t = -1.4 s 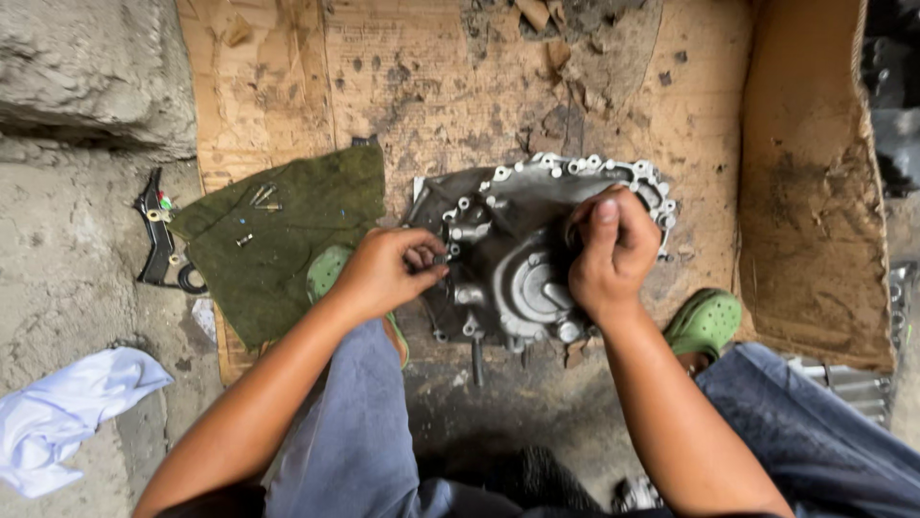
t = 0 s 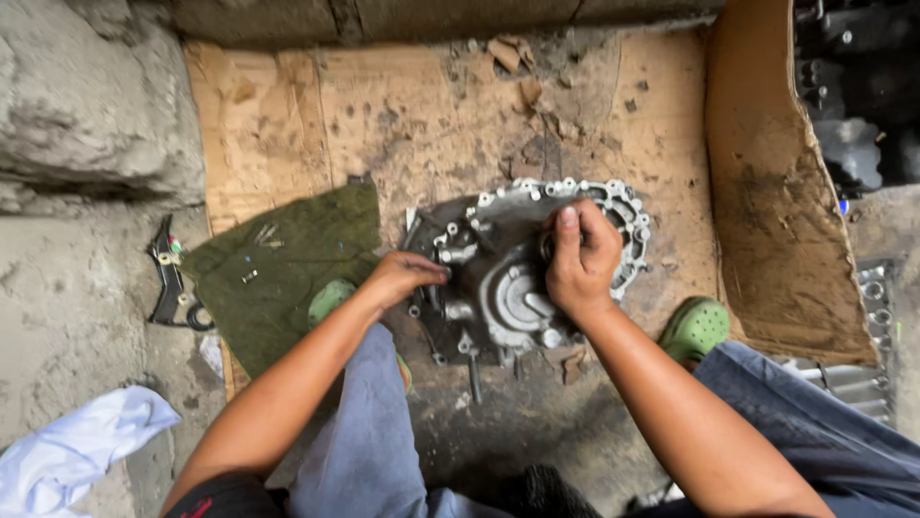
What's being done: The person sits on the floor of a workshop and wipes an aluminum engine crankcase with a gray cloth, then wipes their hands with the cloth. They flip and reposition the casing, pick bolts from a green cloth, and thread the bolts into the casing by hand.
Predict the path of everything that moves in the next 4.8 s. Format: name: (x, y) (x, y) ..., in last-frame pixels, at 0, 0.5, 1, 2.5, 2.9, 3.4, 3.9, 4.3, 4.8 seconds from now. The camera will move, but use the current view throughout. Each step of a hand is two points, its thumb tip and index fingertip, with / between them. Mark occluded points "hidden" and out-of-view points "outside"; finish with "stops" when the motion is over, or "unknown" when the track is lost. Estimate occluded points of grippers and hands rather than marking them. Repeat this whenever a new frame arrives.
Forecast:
steel bolt: hidden hidden hidden (558, 239) (445, 238) (448, 240) (448, 238) (450, 239) hidden
left hand: (442, 278)/(442, 271) (436, 277)/(434, 272) (442, 278)/(427, 272) (542, 253)/(546, 228) (442, 232)/(444, 223) (445, 229)/(449, 226) (450, 231)/(450, 227) (455, 235)/(437, 228) (506, 212)/(507, 200)
right hand: (564, 208)/(555, 231) (568, 208)/(557, 231) (571, 209)/(559, 232) (624, 244)/(591, 219) (630, 240)/(599, 220) (624, 233)/(591, 217) (617, 234)/(587, 217) (613, 234)/(589, 216) (623, 257)/(646, 159)

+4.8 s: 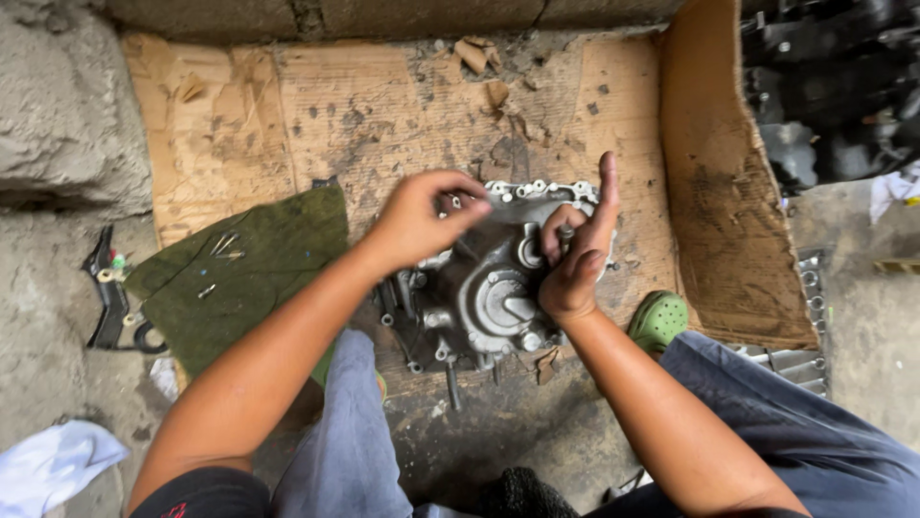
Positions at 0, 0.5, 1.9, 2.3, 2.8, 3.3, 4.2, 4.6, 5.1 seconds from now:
steel bolt: (565, 233) (552, 250) (466, 197) hidden hidden hidden hidden hidden hidden
bunch of long bolts: (226, 246) (226, 246) (226, 246) (226, 246) (216, 245) (233, 243) (219, 217) (472, 237) (527, 189)
left hand: (478, 214)/(479, 202) (541, 250)/(551, 232) (465, 206)/(447, 199) (346, 144)/(335, 158) (225, 258)/(207, 231) (234, 252)/(229, 238) (232, 208)/(216, 194) (469, 237)/(484, 225) (512, 205)/(527, 197)
right hand: (600, 257)/(615, 161) (598, 255)/(619, 158) (585, 239)/(589, 163) (591, 240)/(593, 171) (587, 240)/(587, 179) (580, 240)/(579, 180) (566, 226)/(556, 201) (534, 207)/(533, 198) (554, 197)/(546, 172)

